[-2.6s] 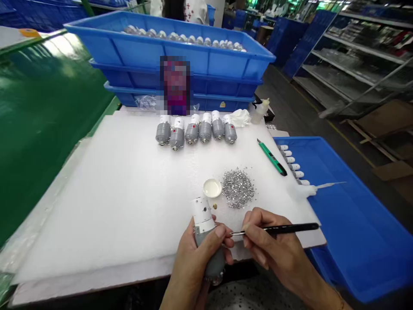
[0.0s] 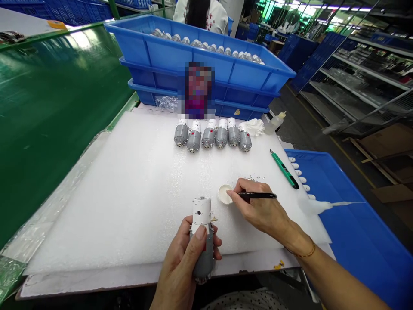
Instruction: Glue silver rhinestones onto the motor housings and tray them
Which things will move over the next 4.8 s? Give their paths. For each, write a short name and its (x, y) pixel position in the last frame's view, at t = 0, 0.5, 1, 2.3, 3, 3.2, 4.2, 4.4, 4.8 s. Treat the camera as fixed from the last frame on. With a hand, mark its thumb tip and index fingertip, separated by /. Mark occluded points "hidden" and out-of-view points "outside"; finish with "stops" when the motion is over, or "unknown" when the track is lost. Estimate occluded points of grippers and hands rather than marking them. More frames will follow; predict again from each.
grey and white motor housing: (203, 239) (209, 243) (219, 243) (217, 248) (224, 247) (224, 246) (223, 243) stops
black tweezers: (253, 195) (299, 219) (309, 238) (318, 246) (306, 243) (305, 243) (304, 244) (302, 245) (301, 242)
left hand: (206, 222)/(212, 225) (207, 224)/(215, 223) (215, 228)/(221, 222) (204, 225)/(224, 226) (211, 229)/(228, 220) (213, 230)/(228, 218) (215, 236)/(222, 225) stops
right hand: (231, 192)/(242, 203) (247, 201)/(256, 217) (255, 215)/(260, 236) (260, 215)/(265, 240) (251, 218)/(256, 240) (249, 218)/(255, 240) stops

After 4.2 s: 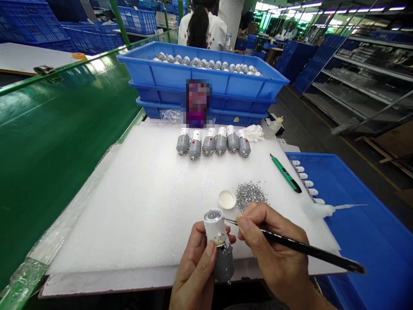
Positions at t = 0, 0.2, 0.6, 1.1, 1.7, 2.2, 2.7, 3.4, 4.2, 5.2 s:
grey and white motor housing: (219, 245) (216, 243) (217, 244) (216, 257) (214, 251) (210, 246) (219, 244) (209, 248) (210, 252) (204, 243)
black tweezers: (292, 244) (290, 244) (289, 242) (302, 241) (297, 244) (279, 244) (288, 281) (272, 285) (292, 264) (270, 277)
left hand: (212, 238)/(219, 228) (213, 238)/(215, 228) (213, 237)/(217, 227) (205, 230)/(228, 222) (204, 226)/(222, 220) (231, 232)/(219, 225) (234, 226)/(228, 224) (225, 230)/(217, 224) (227, 246)/(225, 230) (217, 228)/(215, 218)
right hand: (240, 221)/(246, 243) (241, 221)/(246, 244) (240, 222)/(247, 244) (255, 221)/(258, 238) (260, 226)/(264, 234) (253, 225)/(255, 234) (256, 256)/(253, 254) (241, 262)/(235, 262) (244, 263)/(251, 265) (237, 253)/(234, 255)

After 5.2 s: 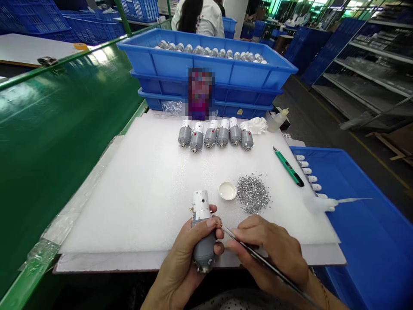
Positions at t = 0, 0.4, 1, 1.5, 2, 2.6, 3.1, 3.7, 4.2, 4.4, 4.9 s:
grey and white motor housing: (203, 230) (203, 232) (204, 233) (208, 234) (206, 235) (205, 236) (206, 235) (207, 235) (201, 228) (199, 226) (195, 224)
black tweezers: (266, 263) (267, 254) (266, 257) (269, 196) (250, 188) (287, 209) (274, 237) (272, 237) (270, 238) (268, 237) (262, 238)
left hand: (216, 216)/(214, 208) (217, 218)/(216, 212) (216, 218)/(214, 212) (195, 213)/(217, 208) (204, 218)/(211, 221) (211, 217)/(210, 221) (209, 217)/(207, 219) (210, 217)/(209, 220) (205, 221)/(201, 221) (202, 225)/(196, 221) (202, 218)/(194, 217)
right hand: (234, 239)/(231, 242) (233, 240)/(235, 245) (233, 238)/(231, 244) (237, 192)/(247, 208) (229, 189)/(239, 199) (239, 195)/(248, 210) (231, 216)/(233, 233) (228, 216)/(233, 233) (228, 215)/(231, 234) (229, 215)/(232, 236) (222, 215)/(227, 235)

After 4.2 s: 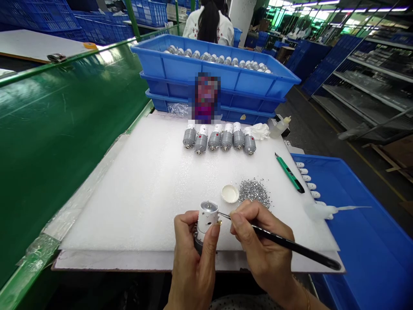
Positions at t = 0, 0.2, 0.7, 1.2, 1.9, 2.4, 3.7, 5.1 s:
grey and white motor housing: (206, 227) (204, 226) (201, 224) (196, 224) (205, 242) (210, 242) (213, 232) (208, 230)
black tweezers: (276, 239) (274, 238) (268, 239) (265, 248) (299, 244) (288, 229) (273, 262) (280, 229)
left hand: (210, 221)/(206, 221) (207, 225)/(202, 221) (207, 218)/(200, 216) (205, 214)/(193, 218) (204, 209)/(219, 227) (220, 223)/(226, 220) (229, 216)/(220, 212) (233, 223)/(220, 215)
right hand: (234, 215)/(237, 234) (235, 216)/(238, 237) (229, 215)/(233, 236) (225, 220)/(229, 239) (255, 217)/(258, 234) (257, 214)/(260, 223) (248, 243)/(247, 242) (244, 222)/(253, 243)

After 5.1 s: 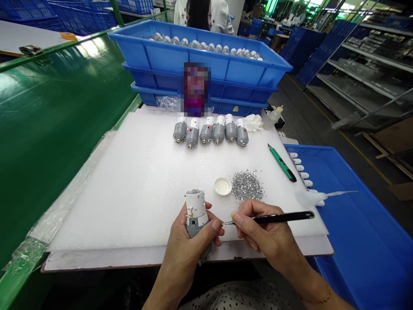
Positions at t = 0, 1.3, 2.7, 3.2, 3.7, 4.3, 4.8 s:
grey and white motor housing: (198, 224) (197, 227) (211, 232) (207, 231) (191, 220) (187, 220) (186, 216)
black tweezers: (268, 219) (271, 197) (288, 218) (299, 222) (310, 229) (316, 233) (315, 234)
left hand: (222, 215)/(210, 208) (205, 208)/(212, 214) (202, 207)/(224, 206) (204, 209)/(220, 212) (203, 220)/(184, 207) (193, 221)/(182, 207) (181, 223)/(169, 194)
right hand: (233, 214)/(242, 234) (232, 192)/(244, 207) (241, 200)/(245, 217) (247, 201)/(253, 219) (253, 206)/(259, 225) (258, 210)/(264, 230) (262, 216)/(269, 239)

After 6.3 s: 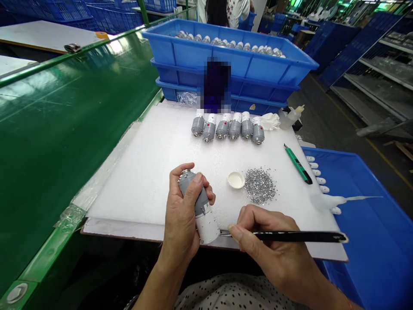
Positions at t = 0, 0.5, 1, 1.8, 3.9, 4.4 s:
grey and white motor housing: (199, 206) (199, 206) (199, 207) (198, 206) (339, 216) (339, 212)
black tweezers: (283, 236) (281, 236) (279, 239) (276, 239) (351, 242) (347, 227)
right hand: (232, 227)/(250, 252) (231, 227)/(247, 249) (229, 230)/(246, 250) (228, 229)/(242, 247) (344, 211)/(339, 211) (347, 210)/(341, 210)

